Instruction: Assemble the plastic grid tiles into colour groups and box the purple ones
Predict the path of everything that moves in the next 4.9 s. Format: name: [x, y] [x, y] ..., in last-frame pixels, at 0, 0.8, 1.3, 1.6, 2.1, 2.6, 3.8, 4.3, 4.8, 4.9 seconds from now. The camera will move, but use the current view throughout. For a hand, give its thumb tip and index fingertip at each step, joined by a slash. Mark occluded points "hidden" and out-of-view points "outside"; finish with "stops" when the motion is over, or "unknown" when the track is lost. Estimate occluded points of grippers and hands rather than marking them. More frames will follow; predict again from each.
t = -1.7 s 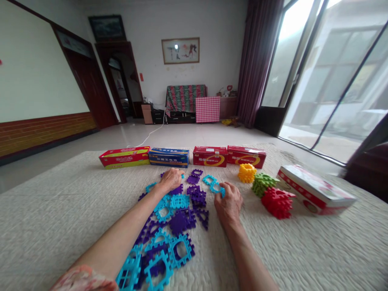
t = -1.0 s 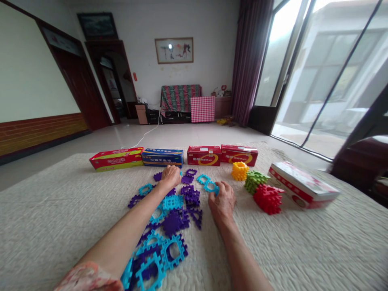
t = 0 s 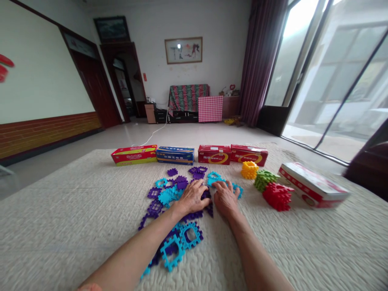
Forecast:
bunch of light blue grid tiles: [184, 196] [184, 196] [180, 193] [181, 193] [181, 192] [179, 191] [177, 189] [175, 185] [213, 182] [215, 188]
bunch of purple grid tiles: [197, 209] [186, 210] stops
left hand: [209, 200]/[209, 190] [156, 189]/[160, 186] [166, 190]/[168, 185] [166, 191]/[168, 185] [166, 191]/[169, 190] [168, 192]/[170, 191] [166, 189]/[172, 186] [168, 179]/[174, 176] [169, 192]/[173, 187] [172, 199]/[176, 192]
right hand: [218, 193]/[212, 185] [199, 200]/[194, 196] [187, 193]/[194, 190] [185, 194]/[193, 186] [186, 191]/[191, 183] [183, 189]/[185, 189] [176, 192]/[179, 179] [170, 189]/[175, 176] [209, 183]/[215, 173] [217, 185]/[223, 174]

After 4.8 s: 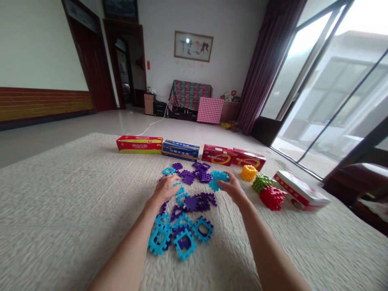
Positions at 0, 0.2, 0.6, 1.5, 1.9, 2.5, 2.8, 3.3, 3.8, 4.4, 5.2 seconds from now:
bunch of light blue grid tiles: [219, 179] [220, 185] [223, 190] [223, 190] hidden hidden hidden hidden hidden hidden hidden
light blue grid tile: [169, 171] [169, 171] [172, 170] [188, 173] [211, 186] hidden hidden hidden hidden hidden hidden
bunch of light blue window and frame tiles: [180, 234] [180, 234] [180, 234] [180, 234] [180, 234] [180, 234] [179, 234] [180, 228] [177, 227] [175, 217] [171, 213]
left hand: [178, 184]/[181, 179] [179, 191]/[183, 185] [172, 172]/[173, 169] [188, 177]/[187, 165] [207, 192]/[210, 176] [175, 202]/[178, 191] [165, 240]/[174, 210] [165, 229]/[176, 212] [166, 223]/[174, 215] [166, 223]/[175, 215] [164, 221]/[171, 212]
right hand: [216, 179]/[220, 171] [222, 182]/[227, 173] [186, 190]/[183, 187] [196, 174]/[194, 170] [214, 186]/[214, 178] [218, 194]/[214, 187] [200, 238]/[192, 221] [199, 226]/[195, 212] [178, 256]/[168, 239] [183, 219]/[176, 205] [179, 215]/[170, 203]

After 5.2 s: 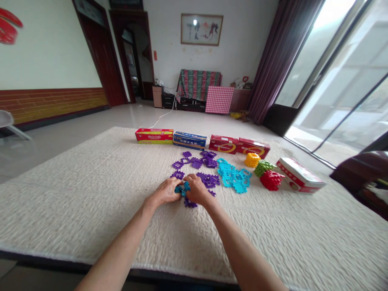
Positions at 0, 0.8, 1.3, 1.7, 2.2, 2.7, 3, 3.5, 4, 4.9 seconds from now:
bunch of light blue window and frame tiles: [183, 189] [178, 187] [178, 187] [202, 176] [231, 175] hidden hidden hidden hidden hidden
bunch of purple grid tiles: [209, 180] [209, 180] [209, 180] [209, 180] [209, 180] [203, 180] [189, 179] [193, 178] stops
small cluster of purple grid tiles: [209, 158] [209, 158] [209, 158] [209, 158] [209, 158] [209, 158] [209, 158] [209, 165] [204, 168] [192, 165]
left hand: [178, 193]/[183, 188] [176, 191]/[181, 186] [174, 190]/[180, 185] [200, 174]/[203, 171] [229, 170]/[229, 165] [221, 183]/[219, 176] [205, 175]/[207, 170] [216, 158]/[219, 156] [207, 161]/[210, 160] [207, 167]/[210, 165]
right hand: [190, 191]/[182, 182] [190, 192]/[180, 186] [191, 192]/[183, 191] [210, 180]/[203, 175] [241, 177]/[236, 169] [228, 184]/[227, 176] [230, 184]/[228, 177] [232, 183]/[230, 177] [233, 183]/[230, 177] [234, 181]/[232, 175]

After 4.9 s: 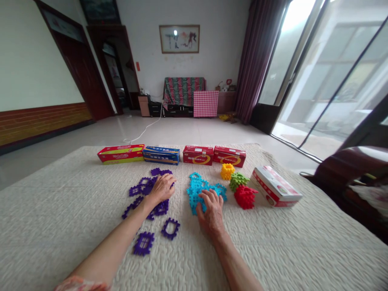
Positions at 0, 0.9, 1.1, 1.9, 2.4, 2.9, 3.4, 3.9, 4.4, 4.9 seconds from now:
small cluster of purple grid tiles: [159, 186] [170, 188] stops
pile of light blue grid tiles: [203, 193] [205, 197] [204, 197] [203, 200] [201, 206] stops
left hand: [174, 188]/[178, 184] [196, 180]/[197, 174] [198, 178]/[197, 172] [200, 181]/[202, 179] [202, 182]/[204, 182] [199, 175]/[201, 175] [193, 169]/[195, 170] stops
right hand: [201, 204]/[198, 197] [213, 199]/[218, 190] [213, 196]/[218, 186] [212, 195]/[211, 185] [211, 193]/[210, 186] [214, 191]/[212, 187] [199, 185]/[199, 185] [205, 174]/[204, 173] [209, 185]/[203, 178] [205, 185]/[202, 178]

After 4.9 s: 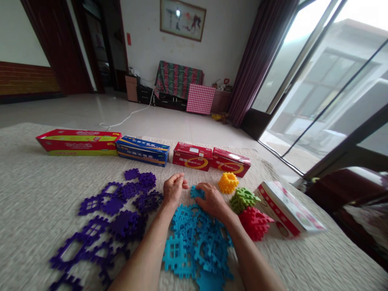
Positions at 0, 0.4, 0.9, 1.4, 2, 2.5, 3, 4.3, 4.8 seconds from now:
light blue square tile: hidden hidden [193, 208] [198, 191] [199, 185] [199, 184] [200, 184] hidden [203, 185]
light blue frame tile: hidden hidden hidden hidden hidden hidden hidden [190, 192] [203, 183]
left hand: [184, 175]/[186, 176] [184, 177]/[185, 175] [184, 177]/[184, 175] [184, 177]/[185, 175] [184, 177]/[186, 175] [184, 178]/[185, 175] [183, 179]/[186, 175] [177, 173]/[177, 172] [177, 174]/[177, 172]
right hand: [198, 199]/[195, 189] [203, 192]/[197, 182] [199, 207]/[195, 207] [203, 189]/[201, 186] [206, 181]/[205, 178] [195, 187]/[198, 178] [195, 188]/[199, 177] [196, 193]/[193, 193] [192, 213]/[187, 199]

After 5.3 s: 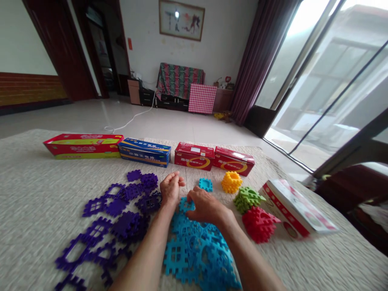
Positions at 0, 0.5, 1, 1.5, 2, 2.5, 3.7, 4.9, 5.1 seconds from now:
light blue frame tile: [187, 205] [205, 183] stops
right hand: [190, 213]/[188, 202] [209, 187]/[205, 177] [200, 190]/[206, 174] [201, 188]/[206, 173] [202, 188]/[205, 175] [208, 215]/[204, 212] [193, 206]/[196, 198] [191, 211]/[187, 212] [188, 215]/[185, 216]

